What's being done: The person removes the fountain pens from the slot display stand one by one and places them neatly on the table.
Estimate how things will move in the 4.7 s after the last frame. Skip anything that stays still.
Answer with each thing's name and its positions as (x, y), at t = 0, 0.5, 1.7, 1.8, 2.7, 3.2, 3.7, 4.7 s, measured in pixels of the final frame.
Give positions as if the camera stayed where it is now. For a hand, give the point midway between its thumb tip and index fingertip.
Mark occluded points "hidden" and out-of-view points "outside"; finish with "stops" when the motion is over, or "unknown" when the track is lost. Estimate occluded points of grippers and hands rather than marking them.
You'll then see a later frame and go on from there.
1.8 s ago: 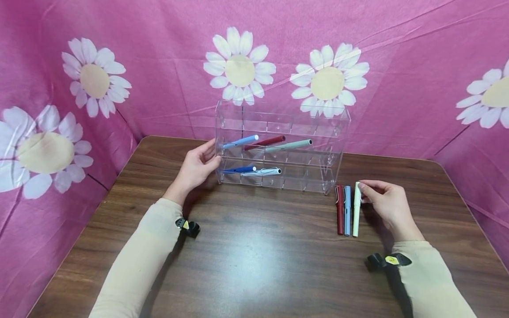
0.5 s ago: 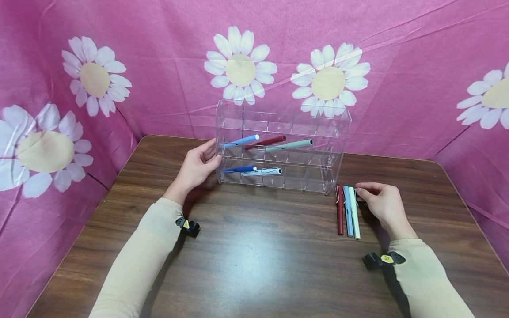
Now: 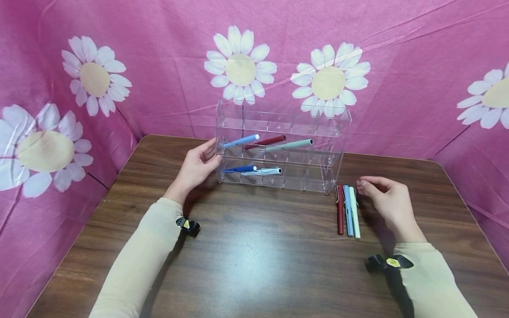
right hand: (369, 181) (370, 175) (370, 168) (370, 167) (361, 160) (354, 155) (348, 151) (334, 143)

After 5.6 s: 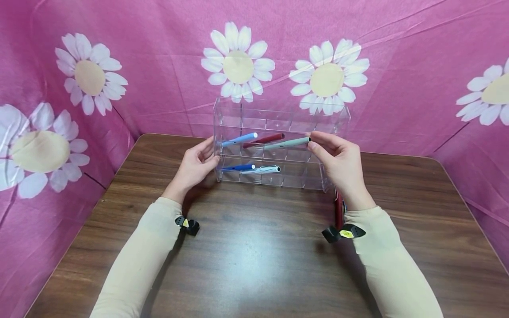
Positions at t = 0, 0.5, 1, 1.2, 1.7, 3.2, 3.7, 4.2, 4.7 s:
sage green fountain pen: (288, 143) (288, 143) (289, 143) (291, 142) (297, 141) (320, 140) (328, 148) (337, 156) (345, 165)
right hand: (317, 138) (313, 138) (314, 137) (316, 137) (326, 136) (358, 133) (366, 136) (374, 139) (379, 143)

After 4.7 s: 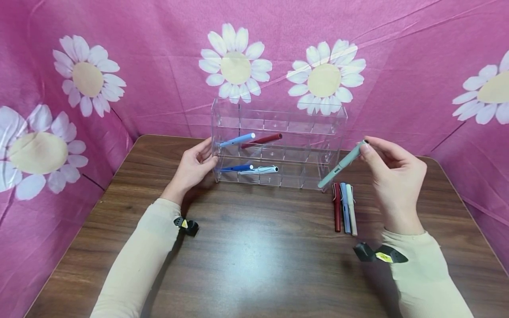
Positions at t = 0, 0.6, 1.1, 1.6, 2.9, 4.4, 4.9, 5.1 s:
sage green fountain pen: (342, 164) (348, 178) (354, 186) (356, 192) (359, 207) (356, 209) stops
right hand: (375, 142) (377, 151) (376, 156) (377, 162) (372, 180) (368, 185) (369, 185) (373, 183)

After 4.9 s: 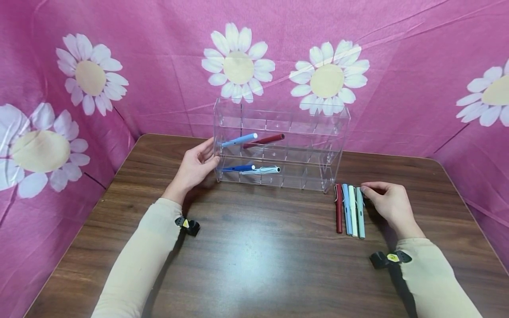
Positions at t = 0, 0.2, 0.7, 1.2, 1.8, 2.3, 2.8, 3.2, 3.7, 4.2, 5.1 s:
right hand: (372, 186) (376, 184) (375, 176) (368, 168) (355, 163) (343, 160) (324, 159) (308, 161) (293, 166) (282, 169) (281, 168)

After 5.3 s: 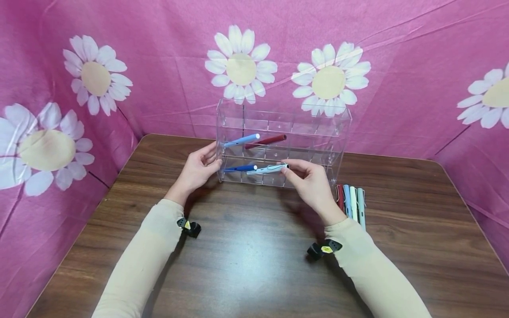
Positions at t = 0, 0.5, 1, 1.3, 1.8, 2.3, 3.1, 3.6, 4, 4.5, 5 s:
pale ice-blue fountain pen: (269, 170) (280, 164) (285, 164) (289, 163) (298, 167) (307, 171) (334, 177) (344, 181) (352, 185) (362, 192) (373, 202)
right hand: (288, 166) (301, 159) (310, 156) (314, 155) (323, 153) (331, 153) (356, 155) (368, 156) (375, 160) (384, 166) (393, 174)

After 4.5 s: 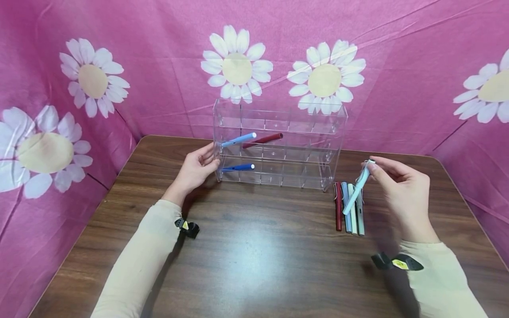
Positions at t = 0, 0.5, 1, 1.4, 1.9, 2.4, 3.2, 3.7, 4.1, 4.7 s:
pale ice-blue fountain pen: (358, 189) (369, 199) (375, 206) (373, 210) (371, 211) stops
right hand: (380, 163) (389, 171) (391, 177) (385, 183) (379, 185) (378, 186) (376, 189) (386, 183) (381, 174) (373, 165)

